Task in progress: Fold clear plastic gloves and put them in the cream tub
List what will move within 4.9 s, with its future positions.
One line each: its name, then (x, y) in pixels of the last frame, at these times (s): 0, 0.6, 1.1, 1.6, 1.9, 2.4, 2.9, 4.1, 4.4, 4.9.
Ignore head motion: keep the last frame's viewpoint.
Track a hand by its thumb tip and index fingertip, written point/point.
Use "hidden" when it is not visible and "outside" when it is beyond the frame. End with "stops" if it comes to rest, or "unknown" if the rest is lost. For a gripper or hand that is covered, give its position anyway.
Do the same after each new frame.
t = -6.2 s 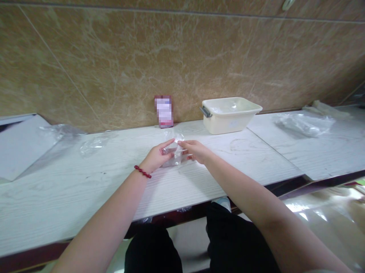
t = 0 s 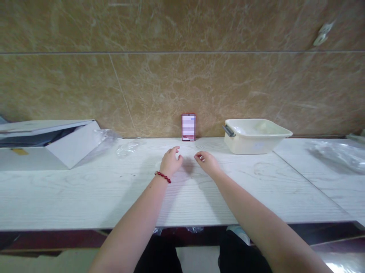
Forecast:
clear plastic glove: (129, 147) (132, 147) (131, 147) (131, 147) (129, 144) (126, 147) (131, 144) (158, 155) (159, 157) (164, 161)
left hand: (180, 155)/(180, 147) (134, 152)/(131, 147) unknown
right hand: (196, 157)/(195, 158) (197, 156)/(196, 159) (197, 157)/(196, 159) (197, 157)/(196, 159) (197, 157)/(196, 159) (196, 157)/(195, 159) (191, 160)/(189, 160) (171, 159)/(175, 149) (173, 158)/(173, 155) (182, 161)/(172, 156)

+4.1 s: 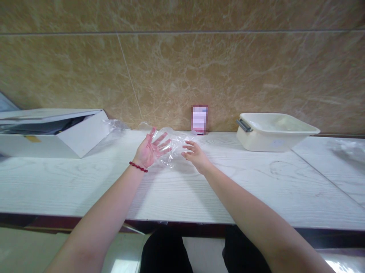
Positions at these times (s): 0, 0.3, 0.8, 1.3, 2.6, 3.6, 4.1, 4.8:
clear plastic glove: (169, 148) (169, 151) (174, 154) (171, 149) (201, 142) (200, 159) (201, 164) (200, 167)
left hand: (150, 133)/(157, 127) (157, 139)/(157, 136) (160, 148)/(156, 138) (149, 137)/(153, 130) (188, 125)/(186, 125) (189, 176)/(192, 176) (189, 182)/(192, 182) (229, 219)/(226, 190)
right hand: (182, 153)/(185, 143) (184, 152)/(184, 149) (193, 155)/(182, 150) (192, 147)/(191, 149) (213, 115)/(212, 117) (223, 179)/(212, 171) (222, 185)/(212, 180) (225, 170)/(211, 164)

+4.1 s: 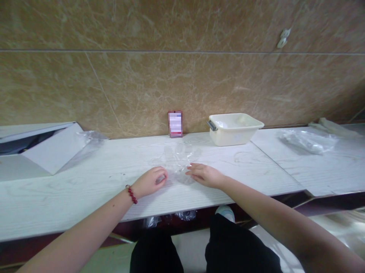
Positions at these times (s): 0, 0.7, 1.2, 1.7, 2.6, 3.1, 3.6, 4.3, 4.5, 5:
left hand: (166, 180)/(168, 180) (197, 203)/(196, 181) (202, 212)/(197, 183) (203, 213)/(198, 183) (183, 178)/(187, 171) (188, 177)/(188, 166) (173, 172)/(171, 160) (158, 159)/(151, 154) (163, 160)/(157, 152) (171, 190)/(171, 172)
right hand: (193, 178)/(186, 175) (193, 164)/(183, 162) (184, 170)/(177, 163) (182, 158)/(181, 149) (189, 172)/(186, 163) (189, 184)/(186, 171) unknown

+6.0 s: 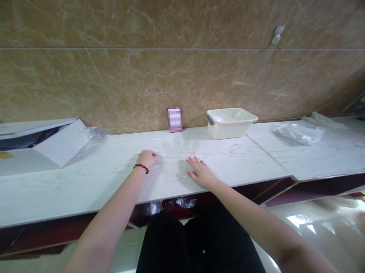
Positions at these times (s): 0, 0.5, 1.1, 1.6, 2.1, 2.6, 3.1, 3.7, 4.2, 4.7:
left hand: (159, 155)/(156, 156) (163, 150)/(162, 144) (166, 153)/(164, 147) (167, 154)/(167, 148) (162, 157)/(162, 157) (168, 160)/(170, 154) (166, 162)/(168, 156) (166, 166)/(165, 159) (165, 167)/(165, 156) unknown
right hand: (188, 172)/(186, 161) (175, 147)/(172, 144) (170, 155)/(163, 147) (170, 153)/(165, 152) (176, 153)/(173, 155) (180, 155)/(176, 158) (180, 155)/(178, 158) (173, 159)/(169, 157) (177, 162)/(173, 157) (181, 160)/(177, 155)

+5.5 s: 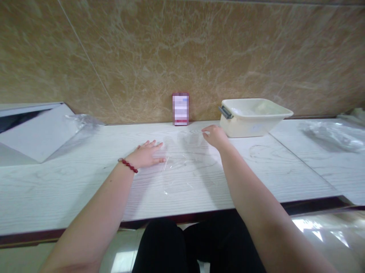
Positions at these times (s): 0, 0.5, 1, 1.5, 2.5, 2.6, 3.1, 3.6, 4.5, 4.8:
clear plastic glove: (181, 161) (181, 161) (181, 159) (181, 159) (192, 159) stops
left hand: (165, 161)/(162, 144) (162, 155)/(161, 142) (161, 151)/(160, 140) (156, 139)/(155, 132) (191, 138)/(192, 143) (191, 140)/(190, 143) (186, 145)/(185, 143) stops
right hand: (204, 134)/(202, 131) (208, 139)/(210, 138) (207, 139)/(206, 139) (204, 141)/(201, 130) (194, 147)/(192, 138) (193, 144)/(192, 138) (203, 151)/(198, 146) (200, 154)/(197, 143) (201, 149)/(196, 145) (202, 153)/(196, 146)

